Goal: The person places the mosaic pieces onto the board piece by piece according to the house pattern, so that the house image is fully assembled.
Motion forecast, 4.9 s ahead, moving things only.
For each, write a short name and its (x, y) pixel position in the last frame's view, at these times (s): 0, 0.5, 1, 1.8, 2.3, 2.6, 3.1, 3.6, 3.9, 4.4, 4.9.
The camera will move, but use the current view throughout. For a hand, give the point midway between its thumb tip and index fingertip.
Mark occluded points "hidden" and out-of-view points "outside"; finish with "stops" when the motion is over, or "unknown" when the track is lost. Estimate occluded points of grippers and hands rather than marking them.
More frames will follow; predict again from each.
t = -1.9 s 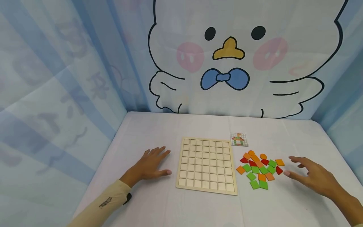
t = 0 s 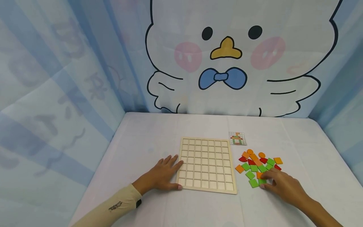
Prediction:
green square tile: (262, 182) (264, 182) (263, 182) (250, 179) (238, 178) (230, 175) (218, 174) (207, 176) (201, 177) (193, 180) (190, 182)
right hand: (260, 183) (261, 185) (258, 183) (247, 179) (238, 177) (230, 175) (218, 174) (209, 176) (202, 178) (195, 180) (192, 181)

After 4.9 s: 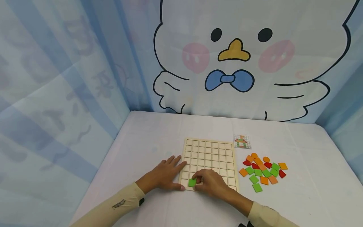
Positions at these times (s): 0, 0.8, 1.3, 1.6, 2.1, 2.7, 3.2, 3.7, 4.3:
right hand: (194, 182) (193, 183) (194, 183) (195, 181) (214, 174) (245, 178) (254, 180) (255, 186) (256, 187)

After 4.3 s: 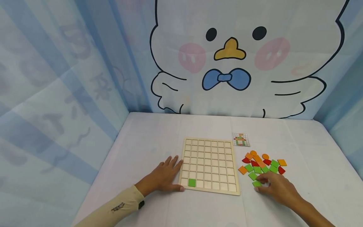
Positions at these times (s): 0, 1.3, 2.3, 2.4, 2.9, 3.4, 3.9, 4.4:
green square tile: (257, 183) (254, 179) (229, 177) (227, 177) (219, 175) (211, 173) (204, 174) (199, 174)
right hand: (256, 184) (250, 180) (229, 176) (227, 176) (219, 176) (211, 174) (205, 173) (200, 174)

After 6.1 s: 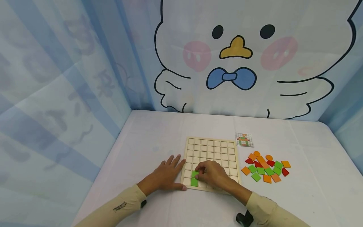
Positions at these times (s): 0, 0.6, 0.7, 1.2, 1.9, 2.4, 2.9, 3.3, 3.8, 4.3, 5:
green square tile: (256, 177) (256, 177) (256, 177) (256, 177) (256, 177) (256, 177) (256, 176) (256, 175) (255, 172) (250, 172) (241, 169)
right hand: (196, 174) (197, 174) (196, 174) (205, 172) (245, 172) (254, 176) (253, 177) (252, 176) (251, 173) (248, 173) (240, 170)

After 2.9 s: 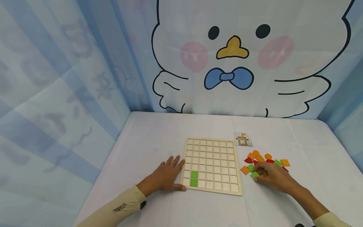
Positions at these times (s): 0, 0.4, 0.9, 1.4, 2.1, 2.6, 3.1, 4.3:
green square tile: (255, 175) (255, 174) (254, 171) (249, 171) (240, 169) (230, 166) (222, 165) (202, 165)
right hand: (253, 176) (252, 175) (250, 172) (247, 172) (239, 169) (230, 166) (223, 165) (204, 165)

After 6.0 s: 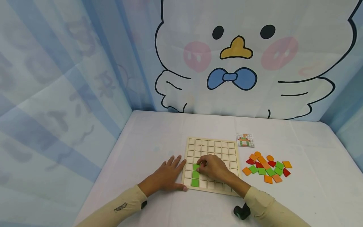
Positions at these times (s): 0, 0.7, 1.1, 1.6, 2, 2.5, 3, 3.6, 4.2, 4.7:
right hand: (198, 167) (200, 167) (206, 168) (226, 172) (248, 172) (266, 179) stops

